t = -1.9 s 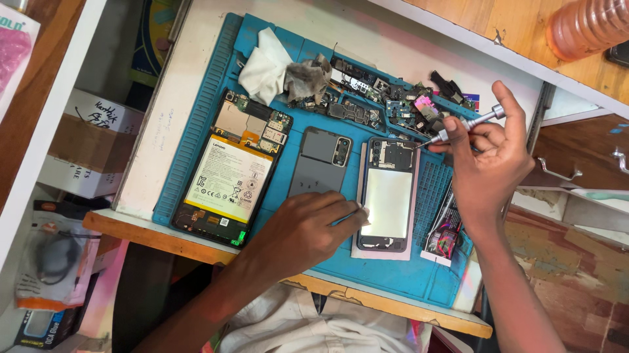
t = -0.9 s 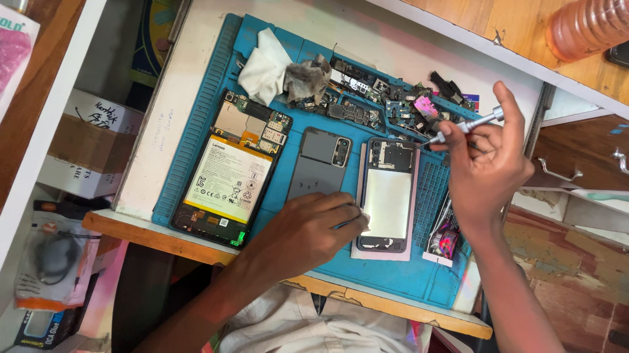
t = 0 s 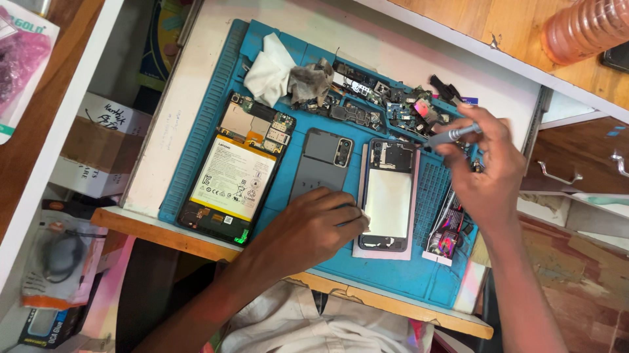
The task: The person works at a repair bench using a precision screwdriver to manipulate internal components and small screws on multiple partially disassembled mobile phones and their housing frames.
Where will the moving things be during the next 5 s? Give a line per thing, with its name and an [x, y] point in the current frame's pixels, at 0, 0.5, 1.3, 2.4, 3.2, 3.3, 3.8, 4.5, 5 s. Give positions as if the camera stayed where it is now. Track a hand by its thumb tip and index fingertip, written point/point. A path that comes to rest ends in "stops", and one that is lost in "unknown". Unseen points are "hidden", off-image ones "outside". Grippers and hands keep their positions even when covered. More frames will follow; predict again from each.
silver precision screwdriver: [450, 136] [453, 130] [432, 142] [438, 140] [437, 152] [416, 162] [409, 167] [437, 156] [451, 140]
left hand: [345, 233]/[361, 223] [347, 234]/[363, 224] [344, 236]/[359, 222] [342, 209]/[355, 197] [343, 199]/[351, 185] [342, 200]/[353, 184] [343, 201]/[353, 185] [342, 196]/[343, 185] [342, 199]/[341, 188]
right hand: [447, 140]/[461, 107] [441, 140]/[467, 99] [438, 141]/[440, 110] [437, 142]/[458, 110] [433, 160]/[479, 111] [410, 172]/[452, 118] [403, 175]/[441, 121] [426, 166]/[467, 112] [443, 142]/[464, 102]

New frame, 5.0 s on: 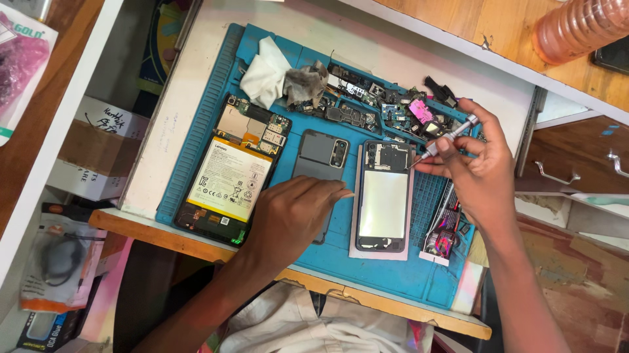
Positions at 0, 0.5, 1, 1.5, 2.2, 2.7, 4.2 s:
silver precision screwdriver: [447, 139] [450, 142] [447, 144] [447, 143] [448, 142] [449, 142] [438, 170]
left hand: [340, 199]/[339, 188] [344, 199]/[340, 190] [346, 201]/[341, 190] [345, 202]/[342, 192] [346, 201]/[341, 193] [346, 201]/[341, 193] [336, 184]/[336, 174]
right hand: [440, 142]/[460, 102] [437, 136]/[460, 108] [433, 137]/[458, 108] [433, 136]/[459, 107] [434, 136]/[459, 105] [433, 138]/[460, 106] [447, 172]/[448, 149]

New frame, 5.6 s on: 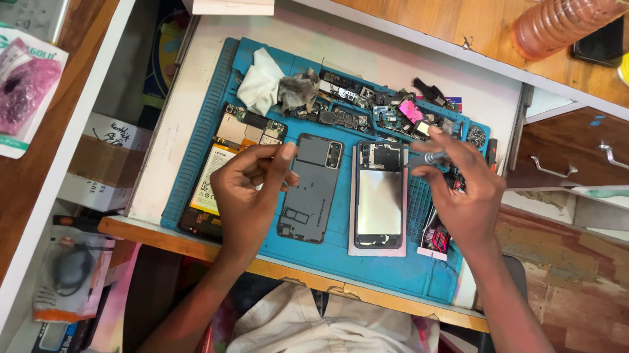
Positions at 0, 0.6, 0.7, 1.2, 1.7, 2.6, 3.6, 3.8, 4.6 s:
silver precision screwdriver: [428, 159] [419, 159] [421, 159] [424, 158] [395, 156] [323, 166] [401, 129] stops
left hand: [290, 150]/[295, 154] [286, 211]/[296, 197] [280, 210]/[293, 196] [279, 208]/[290, 194] [280, 205]/[297, 193] [283, 211]/[293, 204] [284, 206]/[299, 191] [290, 204]/[297, 192] [289, 202]/[296, 191]
right hand: [424, 164]/[434, 130] [425, 157]/[426, 126] [426, 157]/[429, 125] [426, 157]/[433, 126] [391, 163]/[414, 119] [339, 173]/[322, 127] [401, 127]/[420, 93] [399, 128]/[420, 92] [395, 129]/[416, 93]

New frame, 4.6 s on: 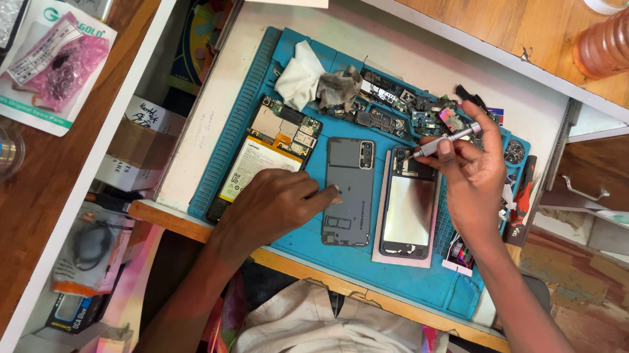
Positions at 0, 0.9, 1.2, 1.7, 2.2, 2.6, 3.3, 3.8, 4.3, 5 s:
silver precision screwdriver: [443, 141] [444, 143] [443, 144] [417, 160] [420, 156] [424, 159] [434, 149] [432, 191] [427, 201] [425, 202]
left hand: [320, 203]/[328, 193] [322, 204]/[328, 194] [324, 203]/[328, 193] [324, 203]/[329, 195] [326, 205]/[327, 194] [320, 203]/[331, 193] [328, 205]/[329, 189] [350, 219]/[360, 203] [353, 221]/[362, 207] [356, 222]/[361, 209]
right hand: [441, 141]/[465, 105] [442, 144]/[467, 107] [448, 150]/[466, 108] [430, 170]/[406, 146] [436, 164]/[425, 134] [436, 160]/[430, 133] [422, 156]/[450, 109] [423, 200]/[472, 148] [417, 209]/[462, 159] [416, 211]/[461, 162]

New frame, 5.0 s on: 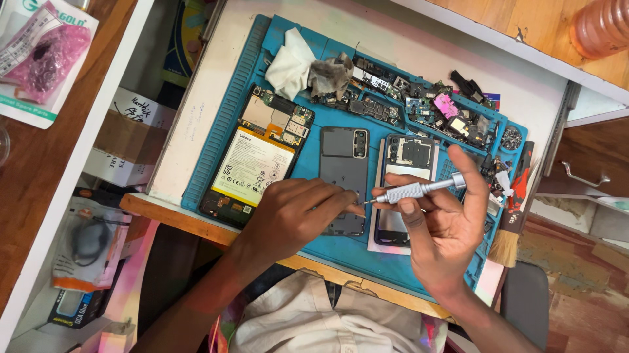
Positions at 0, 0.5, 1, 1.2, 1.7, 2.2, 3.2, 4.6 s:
silver precision screwdriver: [417, 190] [418, 189] [487, 207] [485, 232] [481, 236] [476, 237] [472, 239] [450, 250]
left hand: [347, 212]/[351, 198] [346, 214]/[352, 197] [347, 213]/[361, 199] [359, 235]/[373, 225] [379, 255]/[389, 247] [389, 262]/[391, 251] [390, 263]/[394, 248] [388, 265]/[389, 253]
right hand: [408, 200]/[453, 147] [410, 198]/[456, 145] [470, 215]/[530, 169] [468, 232]/[533, 197] [465, 237]/[528, 205] [462, 238]/[523, 205] [461, 243]/[506, 211] [450, 256]/[455, 236]

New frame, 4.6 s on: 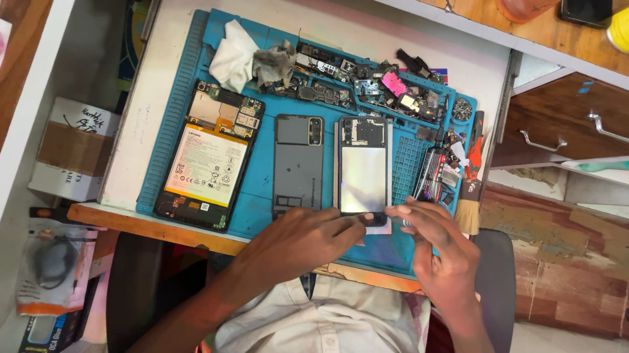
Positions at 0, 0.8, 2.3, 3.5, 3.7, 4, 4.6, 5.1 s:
silver precision screwdriver: [406, 220] [408, 215] [414, 221] [408, 216] [401, 217] [397, 222] [392, 220] [400, 198]
left hand: [351, 244]/[350, 232] [335, 238]/[342, 231] [362, 225]/[364, 221] [359, 233]/[362, 202] [357, 234]/[362, 202] [358, 234]/[365, 202] [254, 137]/[257, 119] [260, 140]/[265, 123]
right hand: [409, 227]/[406, 205] [411, 217]/[418, 191] [399, 225]/[451, 186] [401, 221]/[426, 186] [398, 222]/[414, 191] [400, 232]/[405, 205] [404, 224]/[395, 203] [386, 207]/[417, 161]

